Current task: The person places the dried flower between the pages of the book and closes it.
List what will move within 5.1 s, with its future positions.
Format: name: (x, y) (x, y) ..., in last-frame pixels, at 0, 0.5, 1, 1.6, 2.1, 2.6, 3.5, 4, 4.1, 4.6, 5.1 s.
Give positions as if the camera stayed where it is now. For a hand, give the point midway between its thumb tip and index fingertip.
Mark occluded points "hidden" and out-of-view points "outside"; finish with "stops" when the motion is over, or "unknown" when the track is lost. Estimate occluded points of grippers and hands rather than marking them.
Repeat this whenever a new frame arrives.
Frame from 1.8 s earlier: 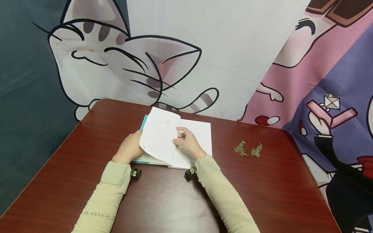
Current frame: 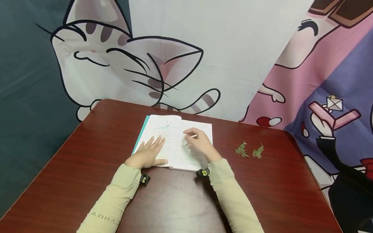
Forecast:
dried green fern sprig: (242, 150) (242, 150) (242, 150) (242, 150) (241, 149) (240, 144) (239, 134) (227, 130) (224, 129) (211, 129) (192, 133)
right hand: (184, 135) (209, 132) (232, 133) (245, 146) (244, 156) unknown

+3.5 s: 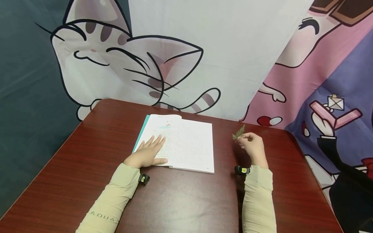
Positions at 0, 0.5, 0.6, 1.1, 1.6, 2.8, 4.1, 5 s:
dried green fern sprig: (239, 133) (227, 130) (224, 129) (211, 129) (192, 132) (182, 136) stops
right hand: (240, 139) (227, 134) (225, 133) (212, 134) (193, 137) (186, 138) (211, 139) (210, 140)

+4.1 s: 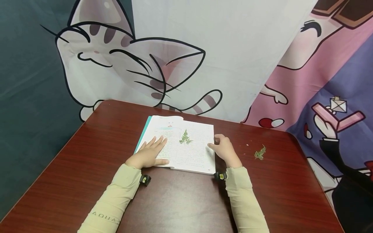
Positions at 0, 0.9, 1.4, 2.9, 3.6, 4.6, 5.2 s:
right hand: (212, 141) (212, 141) (213, 139) (211, 137) (187, 135) (176, 137) (175, 137)

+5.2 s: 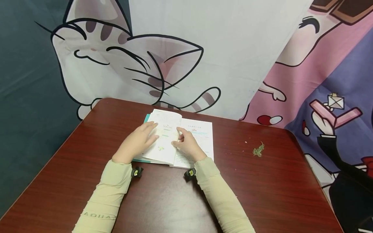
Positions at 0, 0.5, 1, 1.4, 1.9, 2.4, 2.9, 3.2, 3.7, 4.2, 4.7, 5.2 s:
dried green fern sprig: (259, 150) (259, 150) (259, 150) (259, 150) (259, 150) (259, 150) (259, 150) (259, 150) (259, 149) (255, 148) (251, 146) (247, 141)
left hand: (156, 130) (164, 144) (165, 146) (165, 147) unknown
right hand: (174, 135) (174, 135) (175, 135) (183, 137) (213, 130) (244, 131) (262, 140) (264, 146) (259, 154) (255, 153) (253, 149) (250, 142)

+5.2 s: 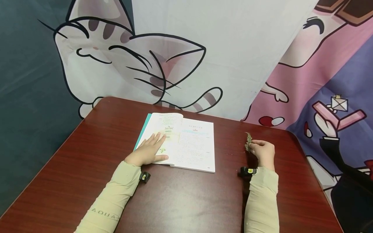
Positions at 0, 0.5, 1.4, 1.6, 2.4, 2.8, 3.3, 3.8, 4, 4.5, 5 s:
dried green fern sprig: (248, 142) (240, 136) (222, 131) (218, 130) (195, 133) (187, 139) (182, 141) (183, 141) (184, 138) stops
right hand: (251, 143) (243, 136) (225, 129) (220, 129) (198, 134) (189, 140) (184, 144) (183, 144) (183, 144) (171, 154) (169, 159)

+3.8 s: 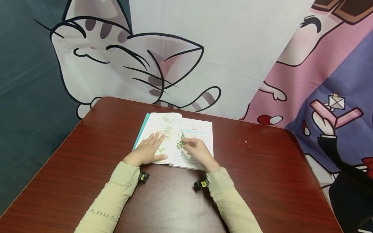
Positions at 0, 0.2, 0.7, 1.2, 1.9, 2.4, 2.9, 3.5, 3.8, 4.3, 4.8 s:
paperback book with teal trim: (175, 140) (175, 140) (175, 139) (175, 140) (176, 138) (176, 136) (181, 135) (188, 138) (191, 137) (194, 141) hidden
right hand: (182, 143) (182, 143) (170, 154) (168, 159) (170, 158) (171, 154) (171, 142) (186, 125) (197, 126) (208, 136) unknown

